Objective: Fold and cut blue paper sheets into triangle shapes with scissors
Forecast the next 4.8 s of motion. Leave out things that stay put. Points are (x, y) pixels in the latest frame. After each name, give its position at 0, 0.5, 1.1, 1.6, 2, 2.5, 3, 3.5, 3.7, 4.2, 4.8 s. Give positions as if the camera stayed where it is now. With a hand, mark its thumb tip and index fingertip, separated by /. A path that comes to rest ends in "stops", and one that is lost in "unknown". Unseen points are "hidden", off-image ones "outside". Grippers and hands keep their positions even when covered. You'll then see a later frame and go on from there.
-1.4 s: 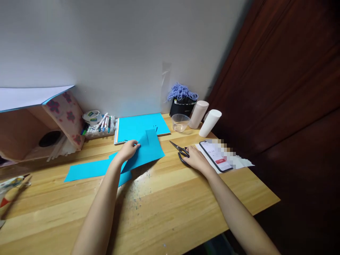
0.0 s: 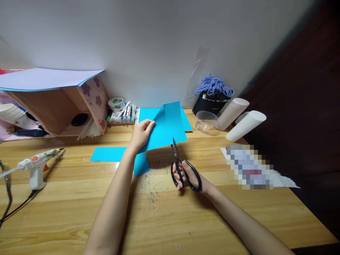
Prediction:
black scissors: (180, 166) (183, 165) (183, 164) (183, 164) (182, 164) (181, 163) (182, 162) stops
folded blue paper triangle sheet: (166, 129) (168, 130) (167, 130) (167, 131) (167, 131) (167, 131) (168, 137) (168, 137) (168, 137) (169, 138) (171, 140)
left hand: (154, 123)/(154, 128) (162, 130)/(151, 132) (163, 130)/(150, 133) (163, 131)/(151, 134) (163, 131)/(151, 134) (162, 131)/(150, 135) (166, 134)/(153, 136) (166, 134)/(153, 136) (166, 133)/(153, 137) (166, 132)/(155, 137) (169, 133)/(158, 138)

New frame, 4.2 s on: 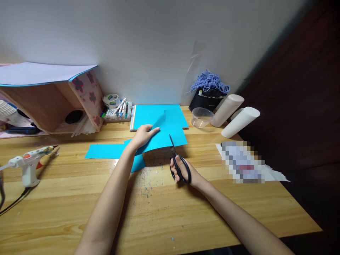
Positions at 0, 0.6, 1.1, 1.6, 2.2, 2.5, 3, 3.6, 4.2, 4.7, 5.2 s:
folded blue paper triangle sheet: (163, 135) (166, 136) (165, 138) (167, 141) (166, 142) (164, 143) (166, 147) (166, 147) (168, 150) (165, 153) (166, 155)
left hand: (160, 128)/(150, 134) (164, 130)/(152, 135) (164, 130)/(152, 135) (167, 132)/(156, 137) (165, 132)/(155, 137) (164, 127)/(157, 135) (170, 130)/(163, 138) (170, 130)/(162, 138) (172, 131)/(164, 139) (171, 130)/(165, 139) (173, 132)/(167, 141)
right hand: (176, 156)/(171, 165) (176, 154)/(173, 163) (177, 154)/(172, 163) (178, 153)/(173, 162) (176, 154)/(173, 162) (175, 155)/(172, 164) (179, 152)/(174, 163) (177, 153)/(174, 161) (179, 152)/(175, 159) (177, 155)/(174, 164) (178, 153)/(175, 164)

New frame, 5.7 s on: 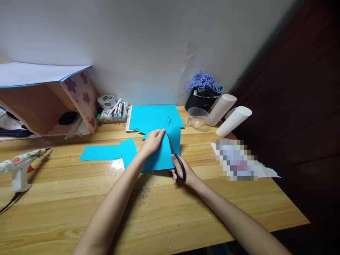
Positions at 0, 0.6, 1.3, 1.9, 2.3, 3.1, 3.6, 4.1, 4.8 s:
black scissors: (175, 157) (177, 156) (178, 156) (179, 156) (180, 156) (187, 146) (192, 144) stops
folded blue paper triangle sheet: (160, 156) (163, 158) (165, 160) (166, 161) (166, 161) (169, 146) (173, 147) (158, 130) (156, 133)
left hand: (165, 129)/(161, 138) (169, 133)/(166, 142) (171, 131)/(168, 141) (172, 132)/(169, 142) (173, 132)/(170, 142) (163, 138)/(157, 144) (165, 142)/(162, 152) (149, 132)/(149, 128) (176, 158)/(175, 153)
right hand: (171, 154)/(170, 163) (174, 152)/(169, 165) (176, 151)/(170, 163) (176, 151)/(169, 158) (176, 151)/(173, 160) (178, 147)/(182, 152) (183, 143)/(183, 147) (186, 141)/(187, 146) (194, 146)/(198, 143)

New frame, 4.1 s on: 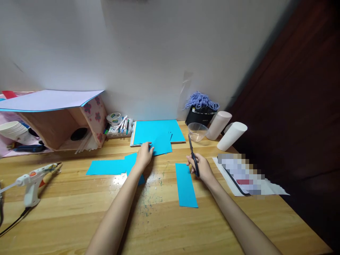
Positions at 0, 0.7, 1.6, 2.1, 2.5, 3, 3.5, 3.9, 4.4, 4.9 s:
black scissors: (193, 156) (195, 156) (199, 163) stops
blue paper strip: (186, 186) (184, 187) (129, 166) (103, 176) (105, 168) (109, 166) (110, 168) (112, 168) (102, 159) (103, 154)
blue paper strip: (132, 164) (132, 164) (132, 164) (103, 172) hidden hidden hidden hidden hidden hidden
left hand: (153, 146)/(152, 143) (178, 173)/(177, 168) (123, 159)/(123, 158) (100, 172)/(93, 164) (99, 169)/(98, 168) (108, 171)/(108, 166) (110, 172)/(109, 168) (105, 169)/(107, 169) (98, 164)/(99, 165) (102, 161)/(94, 155)
right hand: (187, 156)/(189, 161) (196, 161)/(200, 158) (170, 175)/(167, 172) (122, 174)/(124, 171) (121, 166)/(127, 156) (123, 161)/(133, 145) (123, 166)/(125, 151) (130, 159)/(127, 154) (134, 157)/(135, 150) (157, 143)/(164, 136)

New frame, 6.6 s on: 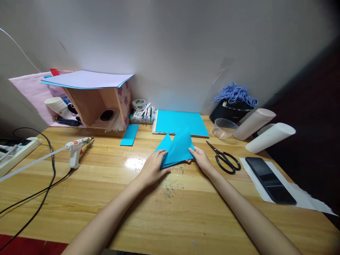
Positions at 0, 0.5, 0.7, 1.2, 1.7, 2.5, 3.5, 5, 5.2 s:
folded blue paper triangle sheet: (180, 149) (193, 144) (199, 141) (195, 141) (185, 154) (180, 159) (182, 161) (176, 161) (178, 161)
pile of blue paper triangles: (165, 147) (171, 150) (172, 149) (172, 150) (169, 149) (167, 147) (169, 148) (170, 144) (171, 143)
left hand: (170, 169)/(169, 153) (169, 168)/(170, 161) (168, 164)/(168, 165) (166, 164)/(167, 165) (156, 153)/(156, 154) (167, 160)/(167, 162) (172, 168)/(171, 160) (159, 152)/(158, 156) (160, 153)/(160, 156)
right hand: (188, 149)/(187, 152) (200, 144)/(198, 149) (205, 143)/(202, 147) (202, 144)/(200, 146) (192, 149)/(187, 142) (188, 149)/(185, 147) (186, 150)/(189, 150) (185, 152)/(188, 144) (185, 152)/(184, 146)

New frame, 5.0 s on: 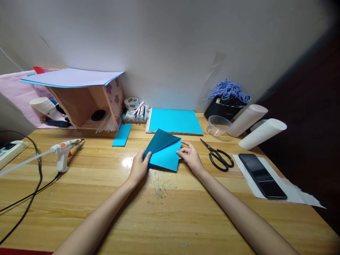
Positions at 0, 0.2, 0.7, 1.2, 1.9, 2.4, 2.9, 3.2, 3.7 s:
folded blue paper triangle sheet: (168, 161) (170, 161) (185, 153) (181, 157) (175, 163) (178, 165) (177, 166) (176, 170) (173, 167)
pile of blue paper triangles: (159, 144) (160, 143) (157, 151) (160, 150) (159, 146) stops
left hand: (151, 152)/(150, 156) (152, 153)/(152, 156) (157, 167)/(157, 152) (154, 164)/(157, 157) (155, 154)/(156, 157) (167, 168)/(167, 159) (171, 178)/(169, 154) (165, 169)/(167, 154) (159, 159)/(161, 158)
right hand: (178, 151)/(181, 142) (177, 151)/(177, 145) (187, 147)/(185, 148) unknown

